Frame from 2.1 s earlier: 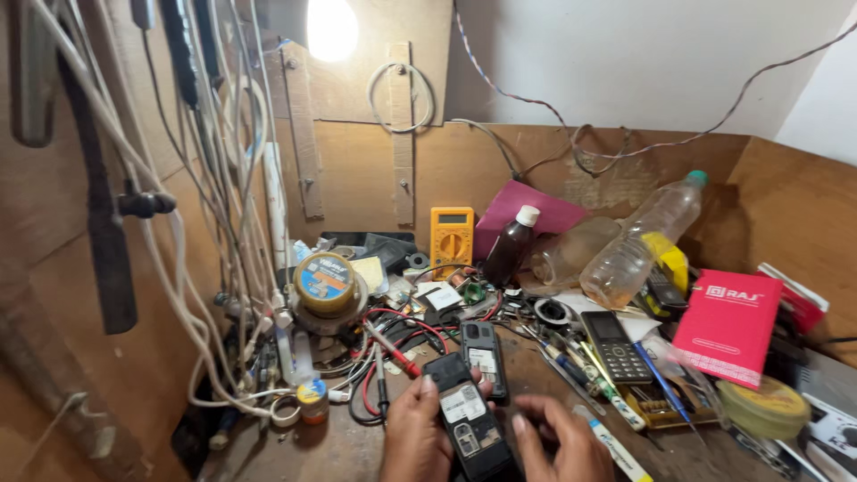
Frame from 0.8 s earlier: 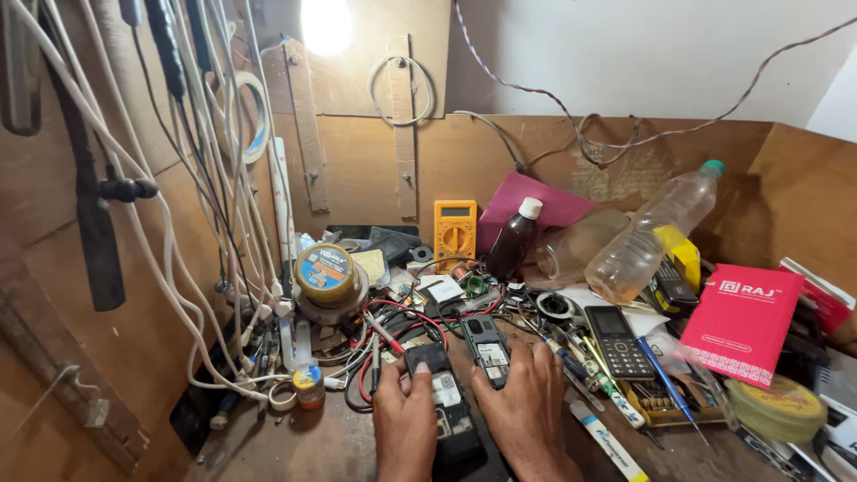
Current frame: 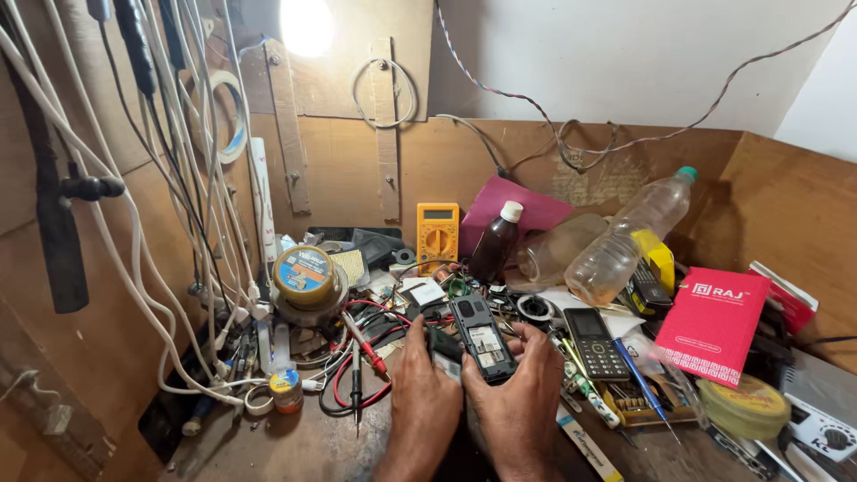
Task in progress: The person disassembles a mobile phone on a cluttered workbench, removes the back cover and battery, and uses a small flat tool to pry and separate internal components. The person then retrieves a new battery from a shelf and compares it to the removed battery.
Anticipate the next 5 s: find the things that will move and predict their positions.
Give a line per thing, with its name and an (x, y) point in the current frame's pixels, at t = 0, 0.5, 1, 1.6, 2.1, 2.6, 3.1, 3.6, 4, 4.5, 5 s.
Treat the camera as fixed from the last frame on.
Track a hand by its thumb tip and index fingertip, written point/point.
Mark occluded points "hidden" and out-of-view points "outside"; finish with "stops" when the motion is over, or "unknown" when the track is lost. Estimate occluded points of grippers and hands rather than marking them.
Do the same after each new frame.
black phone with white label, back cover off: (447, 364) hidden hidden hidden hidden hidden (440, 391) (448, 377) (453, 377) (464, 372) (459, 356)
dark grey phone, back cover off: (482, 337) (467, 346) (451, 351) (453, 352) (456, 350) (459, 342) (554, 328) (583, 327) (590, 330) stops
flat pry tool with white, blue and yellow handle: (588, 446) (588, 446) (588, 446) (588, 446) (588, 446) (588, 446) (588, 446) (588, 446) (566, 426) (538, 387) (538, 389)
left hand: (446, 362)/(417, 322) (446, 339)/(437, 323) (435, 341)/(441, 316) (441, 346)/(447, 318) (444, 345)/(453, 317) (442, 344)/(440, 315) (457, 354)/(449, 330) (475, 400)/(434, 345) (469, 399)/(434, 333) (465, 400)/(443, 360) (457, 365)/(461, 336)
right hand: (465, 362)/(516, 328) (456, 368)/(492, 332) (439, 414)/(462, 349) (437, 407)/(446, 352) (445, 399)/(454, 347) (459, 379)/(495, 328) (534, 341)/(567, 319) (567, 337)/(610, 319) (553, 426)/(585, 416) (521, 380)/(535, 377) (521, 386)/(536, 378)

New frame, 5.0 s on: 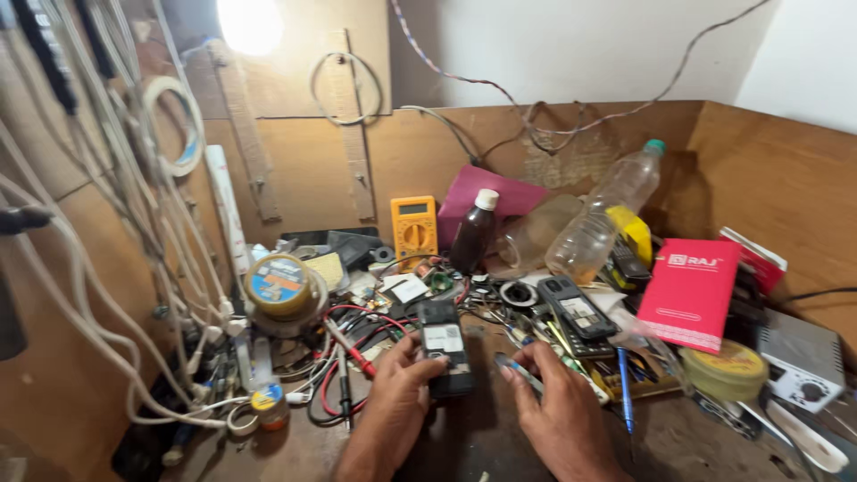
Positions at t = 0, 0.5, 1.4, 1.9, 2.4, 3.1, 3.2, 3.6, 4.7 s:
black phone with white label, back cover off: (443, 348) (439, 352) (435, 358) (440, 359) (436, 358) (440, 361) (443, 361) stops
flat pry tool with white, blue and yellow handle: (524, 375) (495, 377) (479, 375) (470, 374) (465, 363) (458, 348) (456, 348) (457, 350) (474, 374)
left hand: (442, 358)/(443, 328) (436, 358)/(427, 330) (437, 365)/(430, 327) (437, 365)/(430, 327) (436, 363)/(428, 330) (441, 367)/(435, 332) (440, 372)/(416, 316) (441, 374)/(413, 307) (438, 368)/(418, 313)
right hand: (507, 371)/(522, 361) (487, 365)/(493, 357) (461, 351)/(468, 349) (464, 344)/(471, 346) (462, 349)/(468, 346) (463, 339)/(471, 336) (463, 338)/(471, 334) (461, 339)/(471, 331) (468, 339)/(471, 342)

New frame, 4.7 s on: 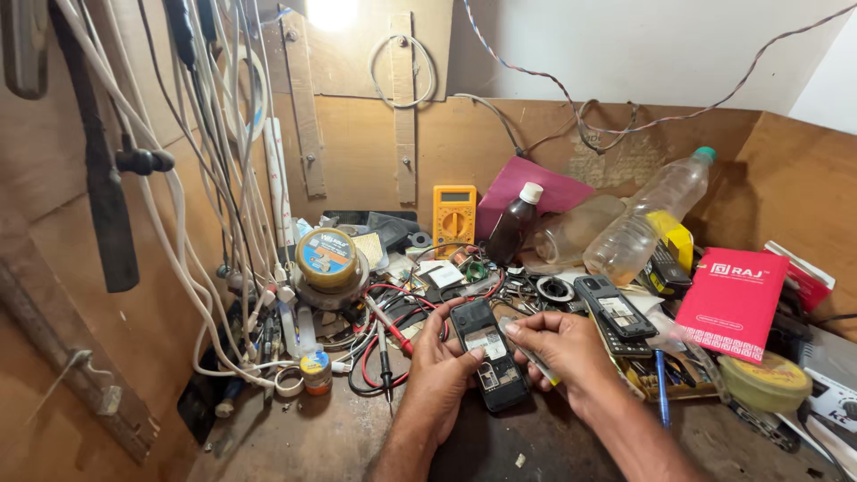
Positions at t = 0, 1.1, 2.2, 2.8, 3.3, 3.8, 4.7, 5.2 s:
black phone with white label, back cover off: (489, 352) (484, 351) (479, 350) (468, 341) (472, 333) (472, 334) (470, 334) (520, 349)
flat pry tool with white, blue and yellow handle: (534, 357) (527, 359) (540, 392) (539, 400) (532, 376) (523, 369) (559, 394) (578, 405)
left hand: (484, 352)/(465, 298) (480, 351)/(459, 296) (473, 345)/(455, 295) (460, 338)/(451, 305) (462, 322)/(460, 300) (460, 324)/(471, 311) (485, 347)/(472, 307) (499, 353)/(499, 321)
right hand: (512, 329)/(513, 333) (517, 358)/(518, 355) (517, 376)/(527, 363) (513, 367)/(517, 374) (515, 369)/(521, 363) (516, 366)/(522, 357) (553, 352)/(551, 352) (555, 338)/(560, 358)

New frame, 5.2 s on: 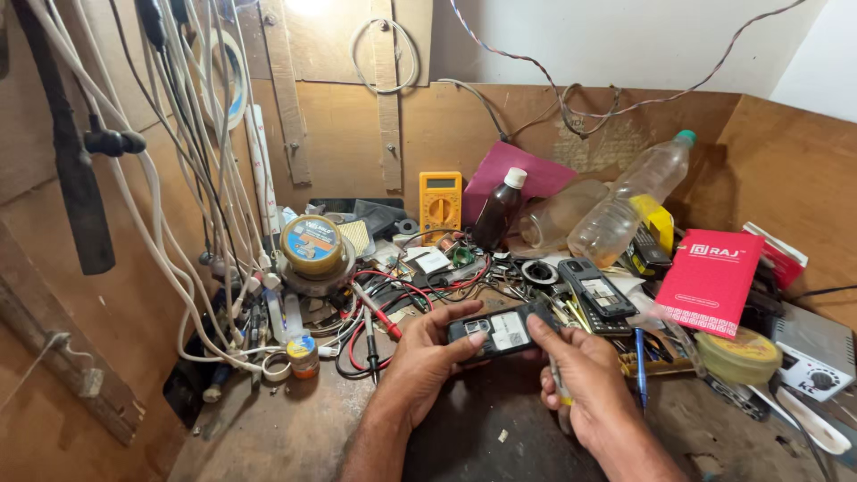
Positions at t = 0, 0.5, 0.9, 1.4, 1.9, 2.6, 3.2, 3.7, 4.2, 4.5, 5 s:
black phone with white label, back cover off: (503, 332) (501, 331) (492, 347) (485, 340) (480, 338) (480, 343) (484, 344) (481, 344) (453, 325) (478, 338) (454, 324)
flat pry tool with white, blue and yellow handle: (560, 384) (555, 397) (541, 318) (504, 307) hidden hidden (518, 319) (491, 300) hidden hidden hidden
left hand: (482, 335)/(483, 305) (472, 327)/(468, 306) (467, 323)/(465, 294) (465, 323)/(458, 300) (463, 325)/(455, 304) (462, 326)/(462, 308) (461, 328)/(459, 303) stops
right hand: (537, 320)/(543, 340) (532, 331)/(534, 344) (543, 329)/(544, 324) (482, 311)/(481, 295) (476, 309)/(470, 294) (479, 310)/(471, 299) (475, 308)/(473, 304) (463, 305)/(464, 292) (470, 310)/(452, 294) (459, 300)/(461, 288) (464, 304)/(457, 294)

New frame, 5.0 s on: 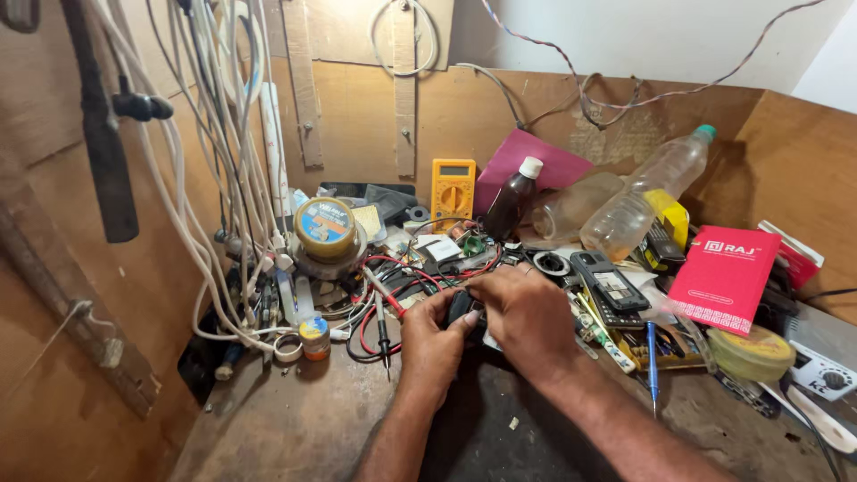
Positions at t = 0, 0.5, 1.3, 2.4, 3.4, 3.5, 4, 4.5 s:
black phone with white label, back cover off: (469, 315) (499, 334) (493, 330) (485, 318) (469, 314) (472, 313) (500, 324) (500, 323)

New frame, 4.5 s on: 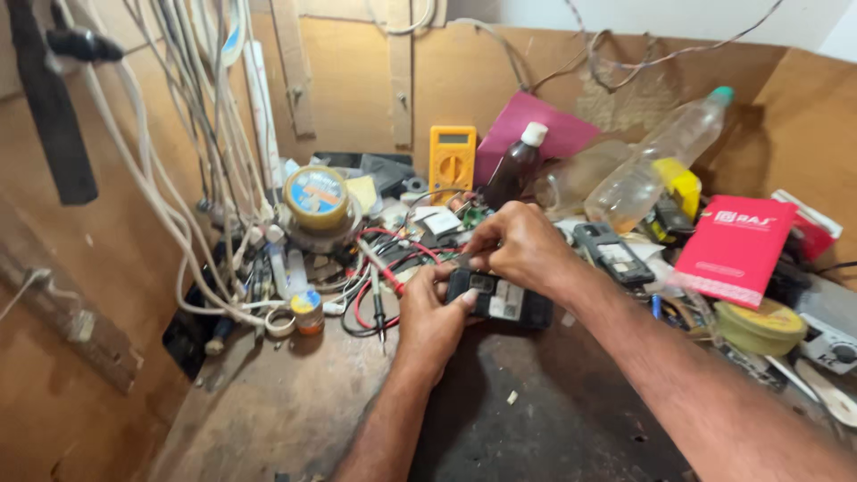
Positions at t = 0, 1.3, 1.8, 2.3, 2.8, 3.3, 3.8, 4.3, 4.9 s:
black phone with white label, back cover off: (499, 300) (474, 294) (496, 297) (485, 299) (467, 294) (467, 294) (460, 290) (493, 301) (496, 300)
right hand: (477, 266)/(471, 249) (503, 281)/(476, 264) (488, 272)/(484, 261) (494, 268)/(475, 265) (476, 276)/(459, 259) (475, 273)/(460, 257) (475, 274)/(461, 264) (475, 267)/(456, 253) (492, 263)/(469, 249)

